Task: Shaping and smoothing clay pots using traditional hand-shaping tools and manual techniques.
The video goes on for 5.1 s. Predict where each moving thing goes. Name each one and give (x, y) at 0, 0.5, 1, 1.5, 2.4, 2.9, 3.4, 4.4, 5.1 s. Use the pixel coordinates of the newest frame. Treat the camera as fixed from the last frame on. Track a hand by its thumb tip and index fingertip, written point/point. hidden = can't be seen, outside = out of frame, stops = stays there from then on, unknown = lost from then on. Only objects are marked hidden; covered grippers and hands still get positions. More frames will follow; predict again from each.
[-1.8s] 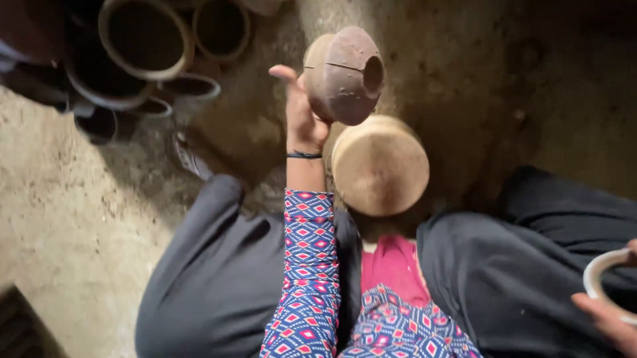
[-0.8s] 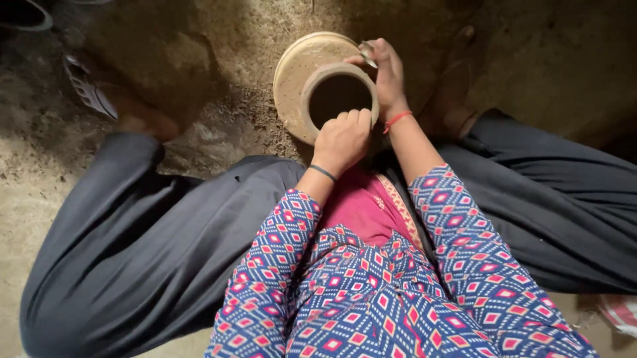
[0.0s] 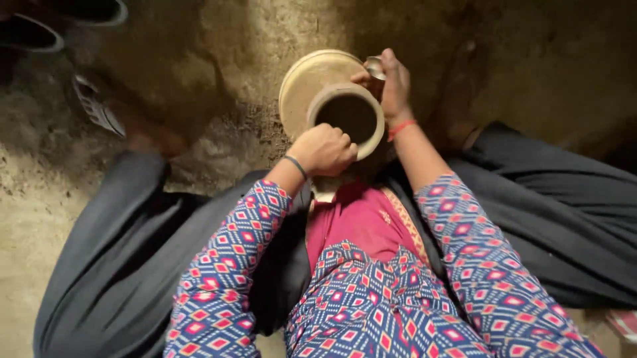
small brown clay pot: (346, 117) (336, 111) (336, 104) (338, 108) (343, 110) (345, 124) (343, 128) (346, 124) (353, 157)
metal ring scraper: (375, 68) (368, 75) (382, 66) (372, 74) (334, 57) (308, 73) (308, 72) (312, 42) (428, 126)
left hand: (347, 155)/(336, 152) (366, 141)/(361, 120) (355, 136)/(356, 129) (349, 142)/(358, 127) (339, 147)/(353, 134) (331, 154)/(355, 146) (321, 160)/(351, 148) (330, 160)/(344, 147) (296, 154)/(332, 131)
right hand: (389, 47)/(373, 59) (374, 55)/(362, 73) (393, 53)/(375, 68) (398, 52)/(376, 60) (316, 46)/(328, 56) (300, 93)/(318, 66) (297, 91)/(309, 57) (306, 56)/(315, 31) (447, 139)/(420, 102)

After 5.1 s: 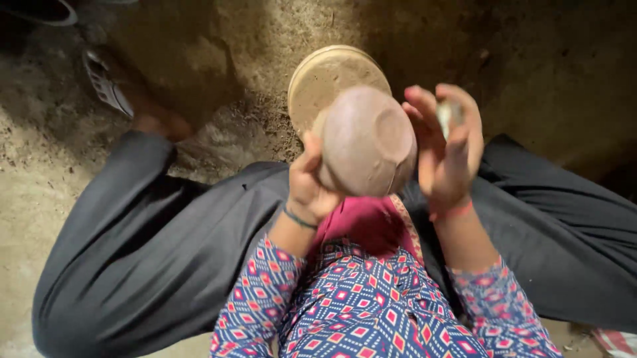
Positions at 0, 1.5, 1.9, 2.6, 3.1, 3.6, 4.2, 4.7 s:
small brown clay pot: (364, 141) (399, 273) (390, 251) (397, 248) (392, 243) (400, 271) (393, 268) (440, 275)
metal ring scraper: (447, 117) (464, 277) (435, 220) (453, 237) (467, 275) (460, 301) (444, 263) (432, 216)
left hand: (307, 132)/(346, 112) (427, 334)/(448, 269) (390, 300)/(415, 277) (402, 308)/(412, 265) (334, 233)/(374, 204) (411, 347)/(411, 246) (426, 320)/(434, 252) (413, 302)/(441, 285)
right hand: (466, 132)/(442, 91) (463, 300)/(446, 244) (445, 234)/(413, 200) (448, 248)/(441, 205) (452, 287)/(457, 239) (448, 315)/(451, 261) (452, 279)/(424, 228) (451, 222)/(415, 217)

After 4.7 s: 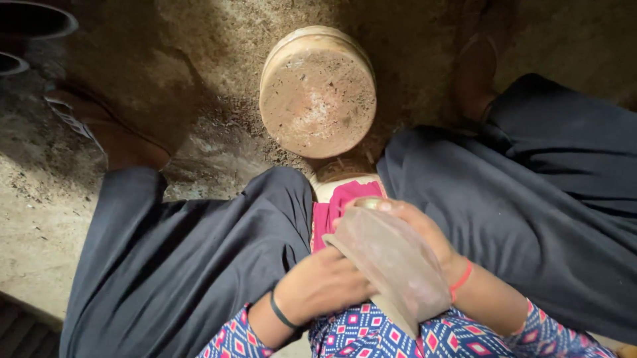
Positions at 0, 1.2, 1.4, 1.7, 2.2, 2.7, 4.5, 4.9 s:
small brown clay pot: (390, 265) (319, 268) (326, 277) (333, 270) (318, 249) (320, 236) (321, 243) (323, 237)
metal ring scraper: (368, 204) (375, 276) (380, 276) (363, 238) (370, 253) (384, 297) (372, 300) (365, 291)
left hand: (372, 295)/(400, 273) (354, 356)/(378, 290) (367, 344)/(389, 277) (363, 312)/(386, 271) (317, 320)/(360, 245) (247, 225)/(315, 201) (278, 247)/(340, 212) (300, 233)/(349, 211)
right hand: (386, 207)/(353, 208) (375, 299)/(362, 243) (381, 295)/(363, 239) (365, 252)/(335, 214) (361, 265)/(357, 213) (374, 303)/(375, 256) (358, 298)/(356, 259) (353, 294)/(350, 253)

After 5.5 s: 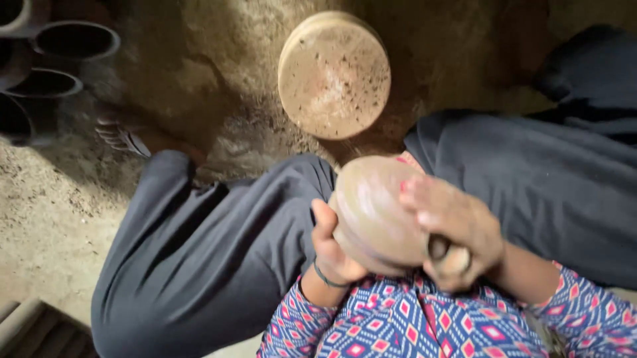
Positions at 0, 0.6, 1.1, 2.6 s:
small brown clay pot: (378, 213) (375, 214) (371, 200) (371, 207)
metal ring scraper: (448, 255) (441, 253) (432, 241) (427, 237)
left hand: (320, 210)/(381, 181) (382, 248)/(393, 188) (414, 255)/(407, 202) (415, 263)/(427, 225)
right hand: (428, 257)/(423, 213) (429, 260)/(417, 211) (427, 253)/(410, 203) (417, 247)/(406, 199)

